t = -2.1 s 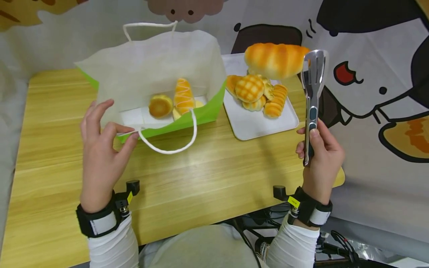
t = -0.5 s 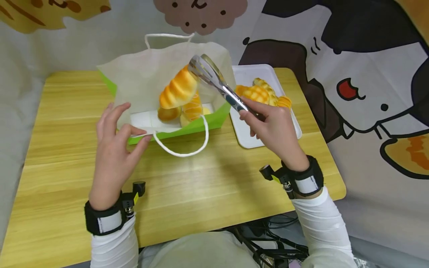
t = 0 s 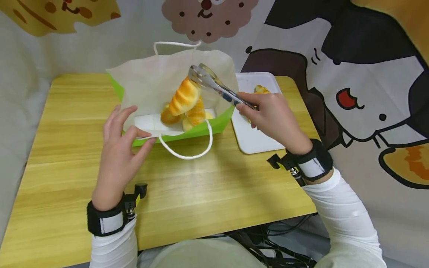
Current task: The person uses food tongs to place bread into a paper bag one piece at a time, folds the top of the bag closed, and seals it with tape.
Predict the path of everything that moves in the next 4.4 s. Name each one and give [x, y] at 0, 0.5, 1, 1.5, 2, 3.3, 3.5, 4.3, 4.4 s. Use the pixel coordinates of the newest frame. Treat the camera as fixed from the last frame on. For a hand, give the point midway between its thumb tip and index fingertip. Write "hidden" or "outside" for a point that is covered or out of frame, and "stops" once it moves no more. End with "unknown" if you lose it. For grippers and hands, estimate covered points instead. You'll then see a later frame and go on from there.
metal food tongs: [220, 89] [210, 91] [215, 90] [229, 88] [264, 84] [284, 128] [283, 131] [269, 144] [266, 144]
striped oblong bread: [185, 97] [169, 124] stops
right hand: [238, 101] [228, 100] [235, 101] [250, 102] [282, 100] [291, 137] [289, 141] [276, 152] [273, 151]

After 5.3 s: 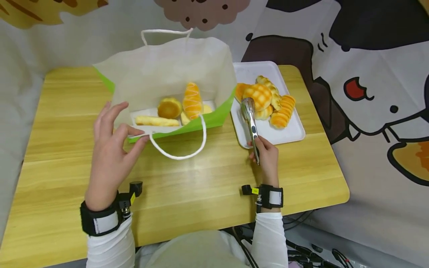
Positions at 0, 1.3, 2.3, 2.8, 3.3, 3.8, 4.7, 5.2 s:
metal food tongs: [252, 129] [261, 124] [271, 122] [289, 111] [260, 108] [227, 110] [189, 111] [188, 107]
round crosshatched bun: [258, 97] [266, 92] [276, 84] [294, 58] [240, 46] [195, 69] [153, 92] [147, 108]
right hand: [258, 136] [266, 131] [277, 133] [295, 128] [278, 127] [251, 126] [211, 118] [210, 115]

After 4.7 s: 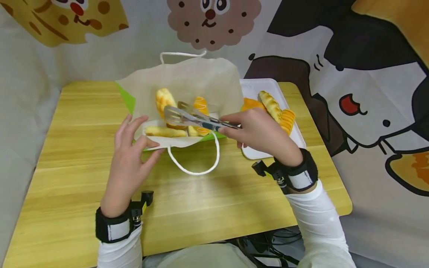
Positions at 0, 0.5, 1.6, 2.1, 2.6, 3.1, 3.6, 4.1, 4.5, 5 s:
metal food tongs: [201, 121] [201, 117] [271, 100] [293, 113] [286, 133] [278, 135] [277, 133] [283, 130] [288, 132] [284, 125]
round crosshatched bun: [166, 103] [158, 119] stops
right hand: [221, 127] [220, 124] [288, 116] [303, 127] [292, 142] [284, 141] [284, 138] [290, 134] [294, 136] [288, 127]

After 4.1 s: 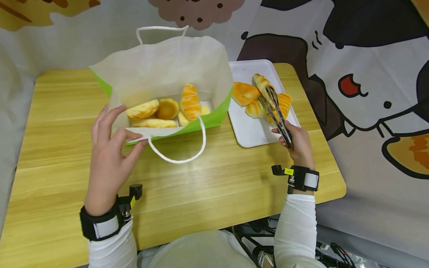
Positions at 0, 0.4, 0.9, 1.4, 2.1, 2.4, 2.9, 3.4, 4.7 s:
metal food tongs: [278, 118] [283, 119] [279, 112] [274, 110] [281, 116] [292, 112] [309, 103] [298, 107] [213, 101]
pale braided bread: [265, 89] [265, 89] [265, 89] [268, 88] [281, 88] [292, 80] [304, 61] [275, 58] [189, 81]
right hand: [285, 121] [290, 124] [284, 114] [276, 116] [283, 126] [294, 124] [312, 122] [310, 131] [245, 120]

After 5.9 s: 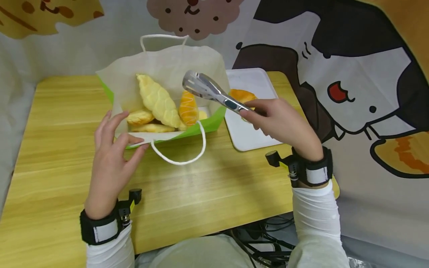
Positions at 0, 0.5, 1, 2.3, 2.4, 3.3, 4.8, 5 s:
metal food tongs: [218, 94] [239, 91] [271, 95] [280, 137] [282, 140] [285, 147] [282, 143] [284, 144]
ridged orange bread roll: [273, 112] [273, 112] [273, 112] [273, 112] [273, 112] [273, 112] [278, 106] [279, 106]
right hand: [243, 115] [261, 116] [280, 119] [284, 148] [285, 150] [288, 155] stops

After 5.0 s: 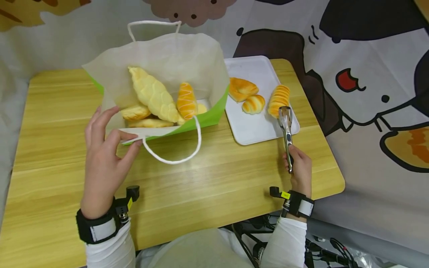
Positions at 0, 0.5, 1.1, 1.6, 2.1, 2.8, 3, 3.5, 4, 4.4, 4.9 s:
metal food tongs: [287, 138] [295, 138] [306, 126] [309, 116] [288, 110] [245, 105] [237, 103] [229, 103] [224, 106] [228, 98] [229, 99]
ridged orange bread roll: [279, 100] [287, 98] [297, 75] [283, 52] [240, 52] [189, 65] [184, 69] [176, 73] [175, 88] [184, 102] [184, 102]
right hand: [292, 147] [299, 149] [309, 143] [318, 135] [305, 130] [270, 127] [265, 127] [254, 118] [245, 120] [248, 115] [251, 118]

